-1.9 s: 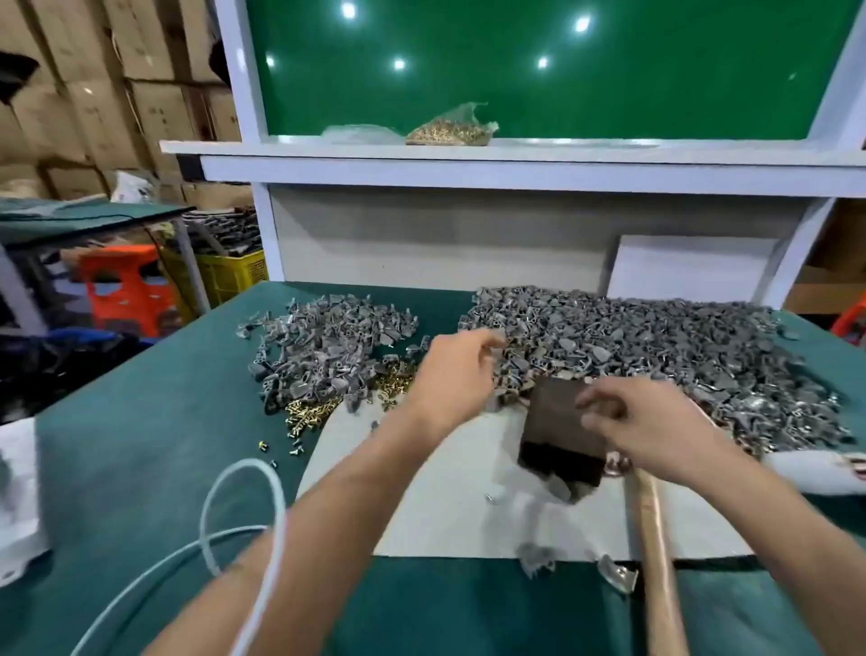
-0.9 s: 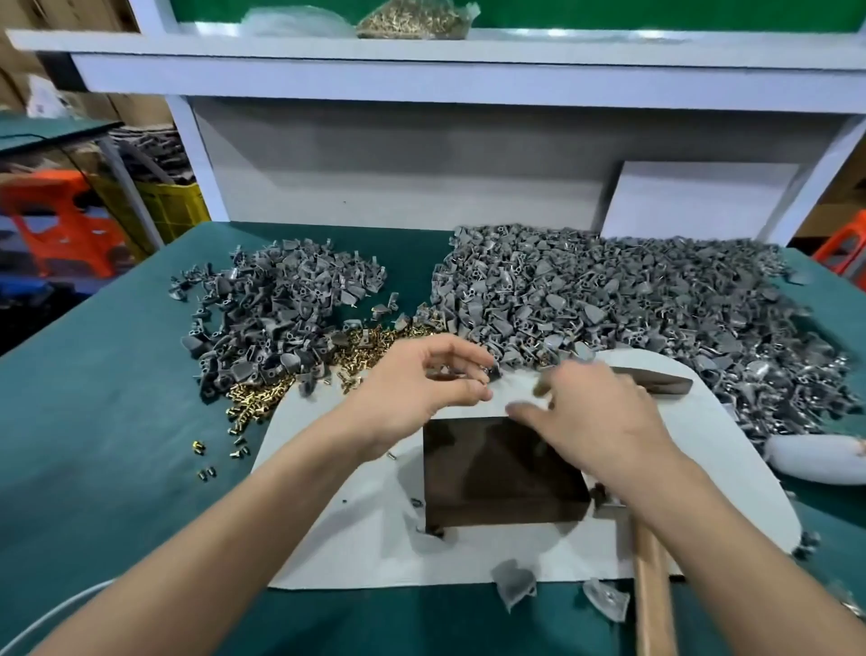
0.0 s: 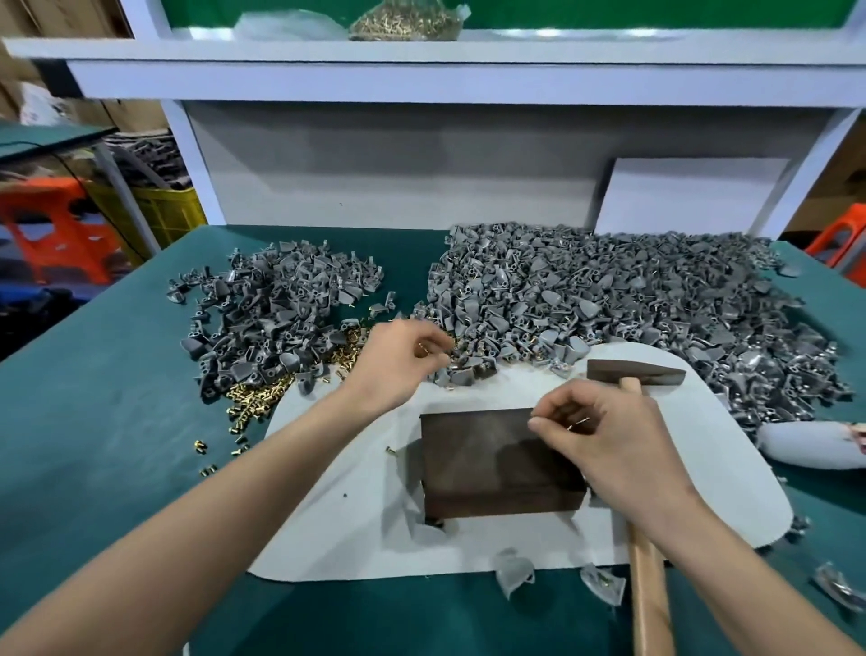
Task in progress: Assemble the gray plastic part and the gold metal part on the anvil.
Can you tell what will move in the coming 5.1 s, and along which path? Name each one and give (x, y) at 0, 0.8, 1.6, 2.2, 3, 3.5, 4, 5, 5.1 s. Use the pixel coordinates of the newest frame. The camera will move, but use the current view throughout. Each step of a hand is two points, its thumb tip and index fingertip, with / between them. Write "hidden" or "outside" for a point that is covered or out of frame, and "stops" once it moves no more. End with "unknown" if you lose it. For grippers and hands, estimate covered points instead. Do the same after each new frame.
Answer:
gray plastic part with gold insert: (436, 352) (499, 341) hidden hidden hidden hidden hidden hidden hidden
gray plastic part: hidden hidden hidden hidden hidden (492, 342) (511, 424) (522, 436) (522, 436)
left hand: (446, 353)/(452, 343) (493, 335)/(501, 333) (329, 323)/(325, 323) (310, 308)/(328, 294) (326, 296)/(333, 301) (490, 344)/(489, 341) (501, 424)/(503, 411) (518, 428)/(516, 425) (518, 427)/(518, 427)
right hand: (524, 426)/(531, 426) (539, 429)/(542, 430) (533, 443)/(538, 443) (528, 447)/(536, 452) (528, 448)/(537, 450) (532, 446)/(537, 446) (531, 427)/(536, 428) (524, 434)/(527, 437) (523, 434)/(524, 436)

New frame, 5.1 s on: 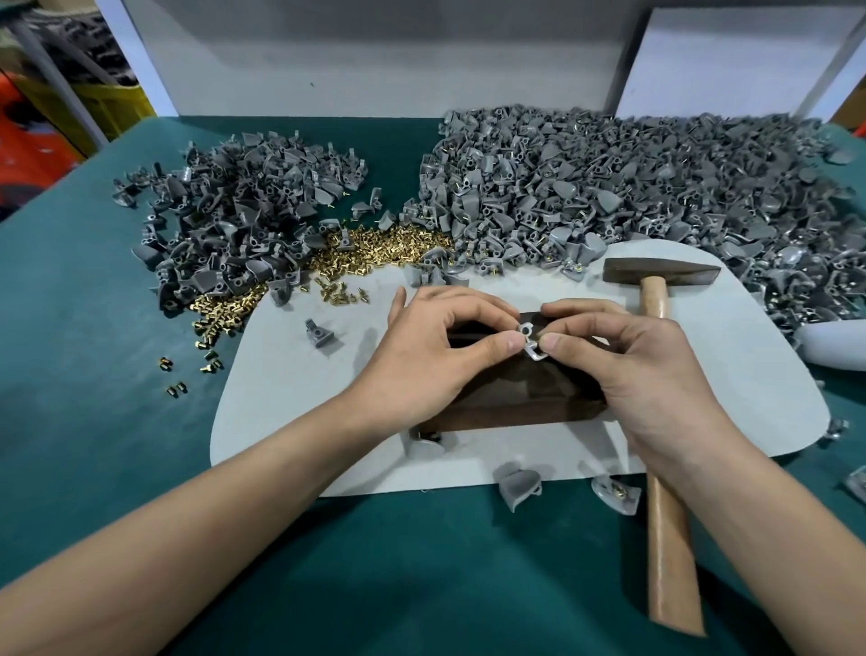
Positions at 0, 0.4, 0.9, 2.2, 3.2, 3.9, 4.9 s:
gray plastic part: (532, 341) (532, 344) (522, 358) stops
left hand: (528, 332)/(527, 331) (526, 333)/(531, 334) (517, 322)/(539, 309) (519, 361)/(520, 337) (527, 364)/(530, 333) (520, 367)/(522, 336) (518, 372)/(508, 351)
right hand: (532, 340)/(535, 341) (534, 341)/(537, 345) (524, 351)/(526, 355) (522, 360)/(525, 360) (530, 357)/(533, 351) (528, 358)/(534, 357) (519, 361)/(526, 358)

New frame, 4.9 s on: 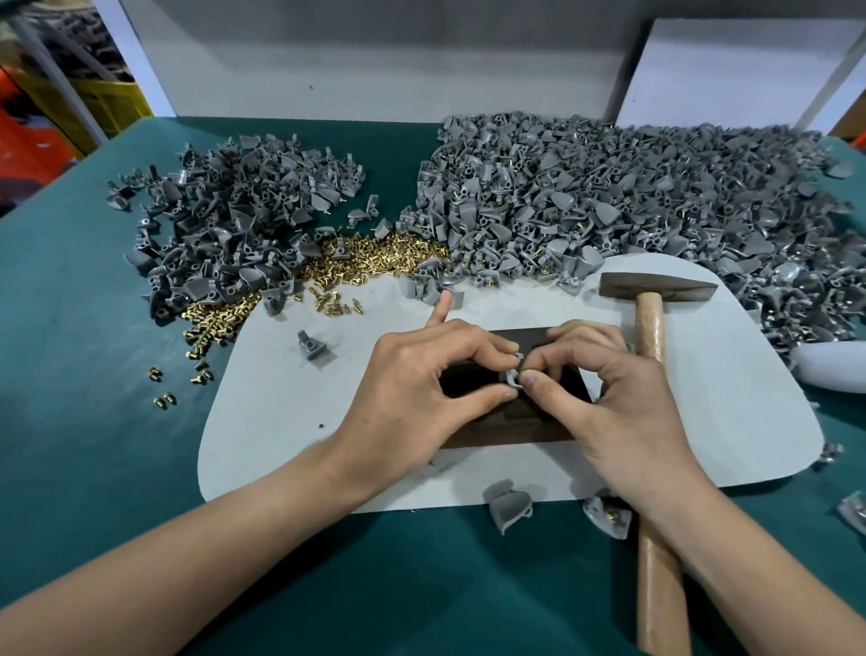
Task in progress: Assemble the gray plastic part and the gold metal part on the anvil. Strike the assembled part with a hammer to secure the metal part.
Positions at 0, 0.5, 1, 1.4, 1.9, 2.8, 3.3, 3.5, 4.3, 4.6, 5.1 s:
wooden-handled hammer: (655, 544) (655, 544) (655, 544) (655, 544) (665, 447) (757, 434) (717, 465) (705, 468) (686, 500) (702, 508) (720, 514)
gray plastic part: (514, 375) (513, 377) (514, 370) (522, 372) (532, 334) (519, 354) (512, 343) stops
small gold metal pin: (520, 376) (524, 375) (525, 366) (527, 366) (536, 327) (520, 348) (511, 342) (511, 343) (513, 344) (513, 344) hidden
left hand: (511, 391)/(501, 369) (510, 387)/(496, 373) (504, 378)/(503, 358) (509, 369)/(519, 338) (536, 329)/(530, 339) (521, 350)/(517, 346) (508, 338)/(499, 341) (499, 349)/(496, 344) stops
right hand: (512, 380)/(519, 379) (513, 383)/(516, 376) (502, 386)/(521, 381) (533, 359)/(548, 335) (607, 354)/(640, 350) (646, 303)/(643, 237) (595, 331)/(548, 252) (571, 349)/(529, 280) (570, 351)/(541, 266) (565, 351)/(541, 257) (577, 347)/(547, 255)

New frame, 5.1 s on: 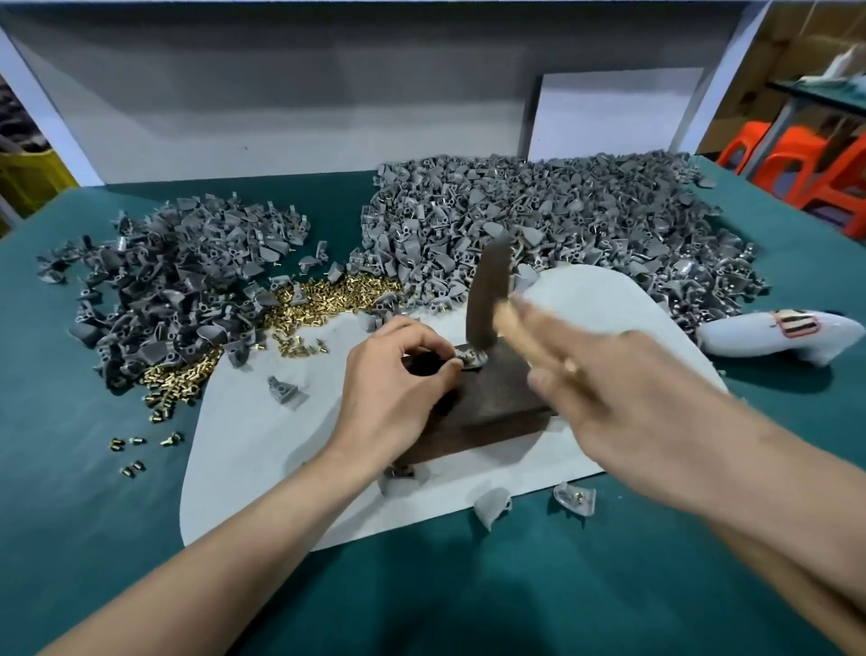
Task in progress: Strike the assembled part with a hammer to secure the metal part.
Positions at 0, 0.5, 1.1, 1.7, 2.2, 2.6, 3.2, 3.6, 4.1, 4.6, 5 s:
wooden-handled hammer: (644, 453) (629, 452) (627, 450) (607, 467) (649, 440) (641, 445) (625, 436) (613, 435) (615, 425) (607, 431) (606, 438)
left hand: (460, 361)/(457, 359) (455, 364)/(452, 358) (453, 348)/(457, 348) (454, 351)/(457, 347) (460, 341)/(464, 344) (463, 343)/(467, 340) (463, 362)/(465, 355) stops
right hand: (524, 350)/(487, 277) (515, 358)/(502, 341) (509, 340)/(492, 312) (487, 355)/(472, 289) (541, 327)/(524, 335) (535, 339)/(509, 327) (510, 345)/(481, 316) (498, 359)/(469, 301) (512, 347)/(485, 291) (501, 349)/(480, 278) (493, 347)/(476, 281)

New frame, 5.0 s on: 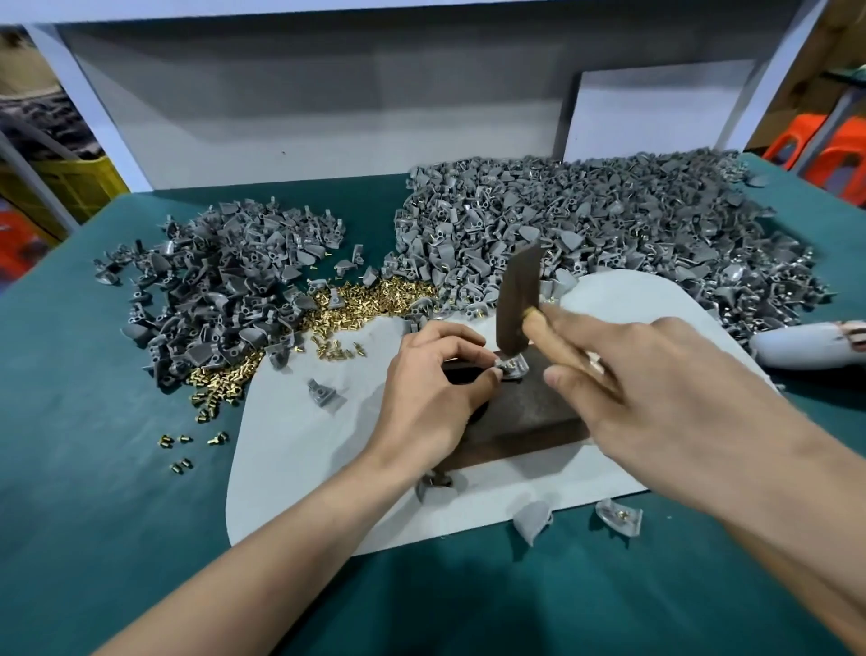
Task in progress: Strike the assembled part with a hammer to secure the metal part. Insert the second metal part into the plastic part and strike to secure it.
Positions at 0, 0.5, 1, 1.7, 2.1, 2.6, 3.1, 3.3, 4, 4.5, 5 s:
wooden-handled hammer: (663, 457) (671, 451) (665, 449) (662, 451) (672, 460) (657, 465) (676, 445) (669, 459) (699, 449) (753, 557) (753, 557)
gray plastic part: (511, 367) (479, 318) (532, 348) (531, 354) (490, 361) (504, 365) (505, 364) (504, 365) (499, 363) stops
small gold metal pin: (496, 343) (475, 315) (527, 340) (527, 346) hidden hidden hidden hidden (506, 357) stops
left hand: (502, 364)/(502, 361) (466, 315)/(472, 321) (520, 340)/(525, 353) (519, 349)/(515, 353) (495, 358)/(488, 360) (505, 352)/(501, 354) (506, 352)/(502, 352) (505, 352)/(501, 352) (501, 355)/(506, 338) (499, 358)/(499, 348) (491, 361)/(491, 353)
right hand: (541, 358)/(523, 290) (608, 329)/(586, 331) (611, 345)/(582, 333) (604, 348)/(570, 338) (580, 361)/(558, 336) (555, 371)/(530, 327) (578, 355)/(554, 316) (565, 364)/(539, 333) (608, 346)/(606, 302) (508, 353)/(497, 348) (504, 337)/(504, 342)

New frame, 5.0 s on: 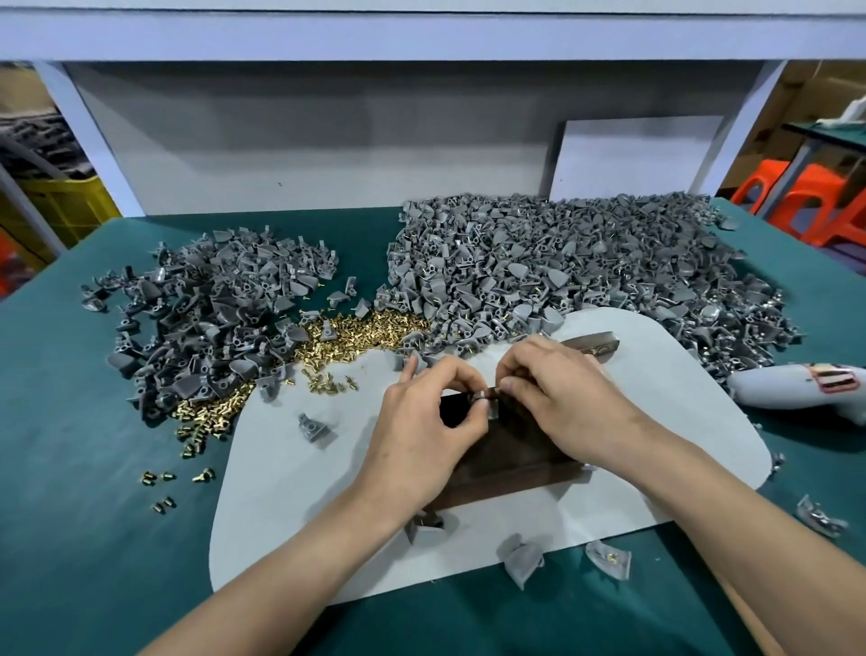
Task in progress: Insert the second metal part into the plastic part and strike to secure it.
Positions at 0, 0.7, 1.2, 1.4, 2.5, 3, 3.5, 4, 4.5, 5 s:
right hand: (495, 375)/(495, 381) (491, 381)/(494, 387) (494, 396)/(493, 404) (483, 391)/(483, 387) (487, 409)/(491, 410) (493, 397)/(496, 400) (499, 407)/(499, 407) (499, 407)/(499, 407) (493, 407)/(496, 411) (490, 405)/(491, 406)

